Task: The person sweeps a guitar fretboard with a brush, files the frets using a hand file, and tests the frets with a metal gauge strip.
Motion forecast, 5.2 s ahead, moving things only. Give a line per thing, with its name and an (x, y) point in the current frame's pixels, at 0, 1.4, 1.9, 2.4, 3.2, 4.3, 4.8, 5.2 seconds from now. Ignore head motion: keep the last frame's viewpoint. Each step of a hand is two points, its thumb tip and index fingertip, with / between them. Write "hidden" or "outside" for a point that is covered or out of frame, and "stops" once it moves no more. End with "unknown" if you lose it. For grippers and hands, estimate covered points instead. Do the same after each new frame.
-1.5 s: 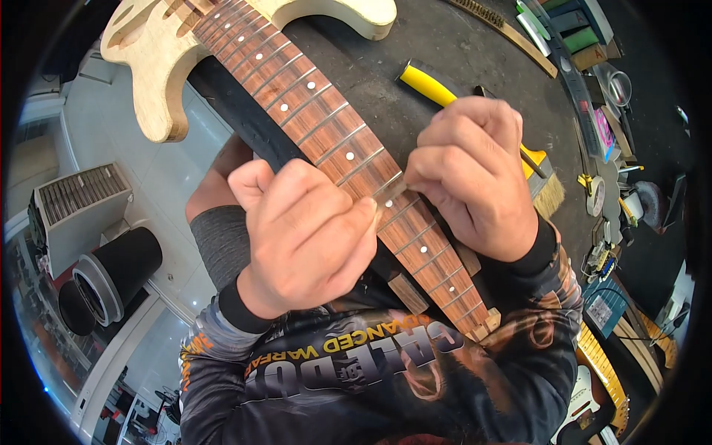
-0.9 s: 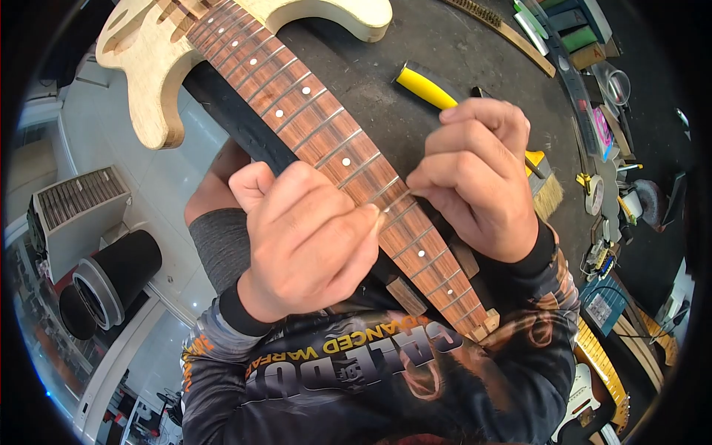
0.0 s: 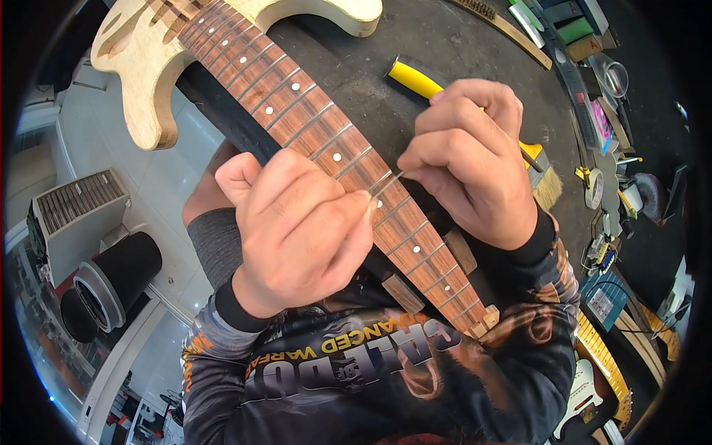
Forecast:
thin metal gauge strip: (387, 185) (395, 199) (388, 190) (387, 187) (392, 208) (399, 217) (383, 180) (378, 190)
left hand: (355, 206)/(361, 205) (353, 232)/(369, 221) (351, 221)/(359, 207) (347, 215)/(359, 207) (359, 241)/(361, 219) (330, 244)/(336, 246) (332, 220)/(325, 213) (351, 222)/(350, 203)
right hand: (411, 173)/(414, 160) (419, 189)/(420, 181) (414, 175)/(413, 165) (411, 172)/(410, 160) (424, 192)/(422, 184) (472, 240)/(495, 210) (551, 169)/(513, 161) (406, 188)/(395, 160)

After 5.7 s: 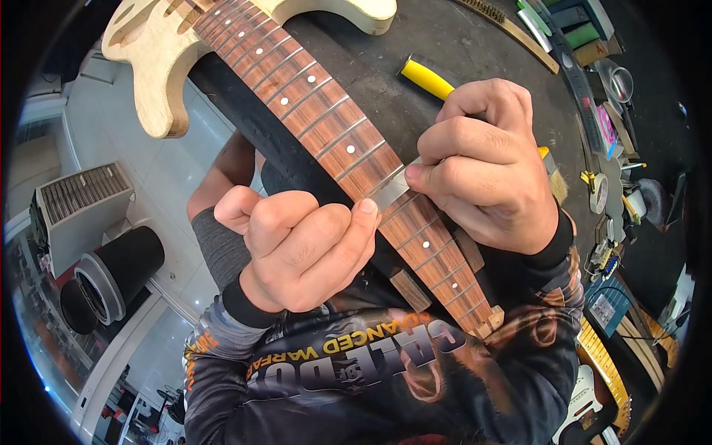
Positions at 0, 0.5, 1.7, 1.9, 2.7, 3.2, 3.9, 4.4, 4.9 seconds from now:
thin metal gauge strip: (392, 190) (388, 191) (386, 196) (384, 195) (383, 216) (410, 203) (601, 148) (592, 141) (619, 155)
yellow-handled paintbrush: (544, 156) (544, 156) (544, 156) (544, 156) (544, 156) (544, 156) (544, 156) (532, 161) (569, 191)
hand file with yellow and black handle: (443, 91) (443, 91) (443, 91) (443, 91) (443, 91) (443, 91) (497, 101) (527, 75) (521, 70)
left hand: (349, 225)/(369, 208) (356, 227)/(361, 208) (351, 221)/(361, 210) (347, 221)/(359, 210) (347, 235)/(354, 229) (365, 221)/(357, 185) (447, 75)/(461, 50) (477, 86)/(495, 70) (605, 182)/(581, 150)
right hand: (419, 184)/(430, 180) (423, 181)/(436, 182) (420, 190)/(413, 177) (420, 193)/(409, 179) (411, 208)/(402, 197) (457, 184)/(465, 176) (591, 168)/(588, 162) (585, 163)/(577, 152) (607, 172)/(601, 156)

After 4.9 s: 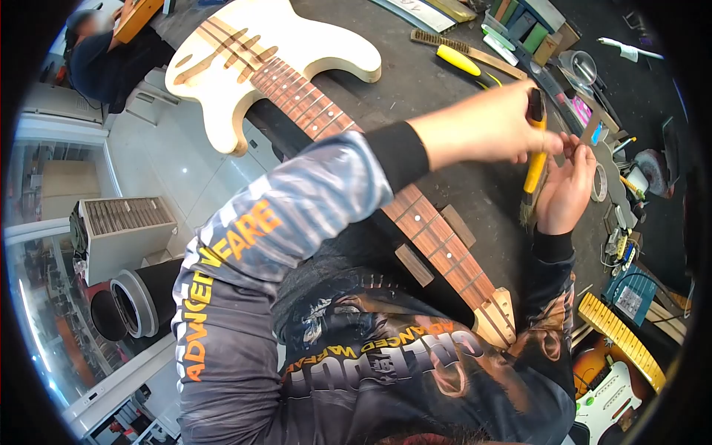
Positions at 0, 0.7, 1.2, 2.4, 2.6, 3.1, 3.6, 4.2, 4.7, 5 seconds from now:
thin metal gauge strip: (590, 129) (548, 125) (544, 128) (540, 127) (539, 127) stops
yellow-handled paintbrush: (535, 165) (363, 135) (348, 163) (286, 132) (252, 138) (359, 246) (267, 139) (335, 251) (322, 248) (239, 153)
left hand: (560, 145)/(539, 130) (316, 113)/(318, 107) (327, 156)/(331, 145) (241, 107)/(244, 99) (216, 115)/(231, 107) (386, 249)/(382, 226) (255, 122)/(255, 101) (335, 246)/(328, 220) (306, 220)/(308, 205) (204, 144)/(211, 132)
right hand: (583, 149)/(575, 137) (552, 148)/(543, 140) (546, 148)/(537, 141) (544, 147)/(532, 139) stops

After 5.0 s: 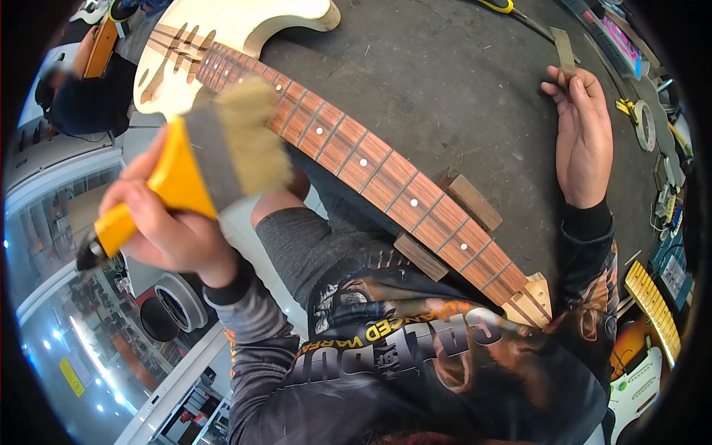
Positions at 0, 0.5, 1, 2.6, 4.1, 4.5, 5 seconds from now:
thin metal gauge strip: (565, 55) (565, 55) (564, 53) (497, 120) stops
yellow-handled paintbrush: (181, 178) (215, 288) (208, 251) (418, 14) stops
hand file with yellow and black handle: (508, 9) (508, 9) hidden hidden (307, 266) (303, 264) (302, 260)
left hand: (135, 194)/(144, 172) (220, 299)/(199, 261) (177, 246)/(178, 221) unknown
right hand: (580, 82)/(559, 68) (580, 83)/(558, 70) (581, 82)/(557, 65) (486, 188)/(469, 170) (409, 240)/(337, 191) (409, 238)/(338, 189) (408, 233)/(338, 185)

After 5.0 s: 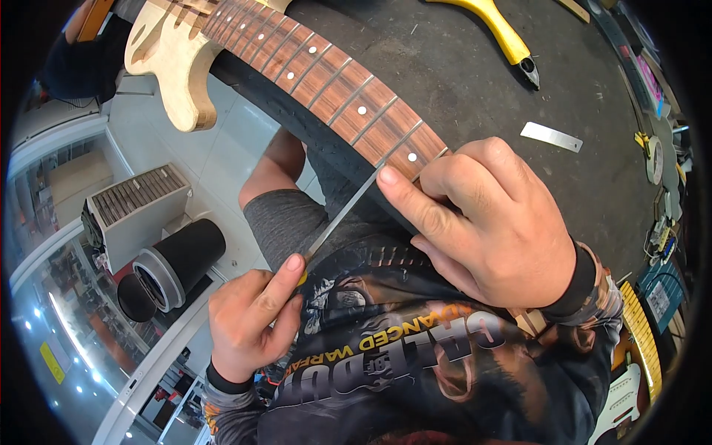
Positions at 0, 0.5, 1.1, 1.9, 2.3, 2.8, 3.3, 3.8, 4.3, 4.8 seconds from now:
hand file with yellow and black handle: (308, 257) (307, 254) (304, 259) (307, 254) (309, 253) (310, 249) (312, 242) (313, 238) (315, 236) (301, 210)
left hand: (290, 299)/(299, 254) (286, 298)/(294, 250) (288, 300)/(295, 257) (291, 295)/(298, 252) (289, 298)/(300, 249) (291, 296)/(304, 247) (285, 295)/(303, 241) (282, 293)/(301, 234) (289, 287)/(308, 230) (292, 266)/(283, 198)
right hand: (436, 238)/(379, 180) (437, 241)/(376, 186) (436, 243)/(371, 191) (438, 241)/(372, 189) (439, 236)/(379, 182) (440, 233)/(386, 176) (443, 228)/(392, 169) (447, 217)/(402, 158) (445, 213)/(405, 154) (464, 203)/(415, 152)

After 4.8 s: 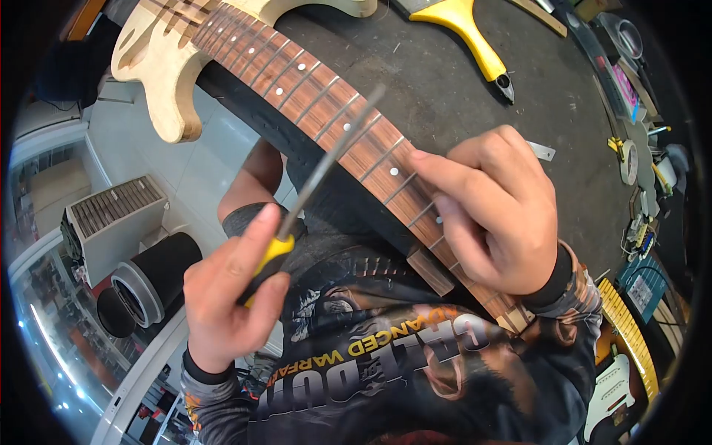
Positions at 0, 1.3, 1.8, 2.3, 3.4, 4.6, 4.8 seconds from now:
hand file with yellow and black handle: (288, 222) (302, 285) (304, 286) (304, 283) (305, 285) (309, 279) (310, 275)
left hand: (279, 277)/(272, 210) (285, 321)/(296, 281) (286, 321)/(298, 281) (283, 320)/(298, 282) (284, 322)/(298, 284) (284, 321)/(304, 278) (283, 319)/(302, 276)
right hand: (443, 212)/(399, 166) (434, 258)/(386, 225) (435, 259)/(387, 222) (436, 258)/(387, 221) (436, 258)/(384, 224) (438, 256)/(394, 212) (438, 257)/(394, 211)

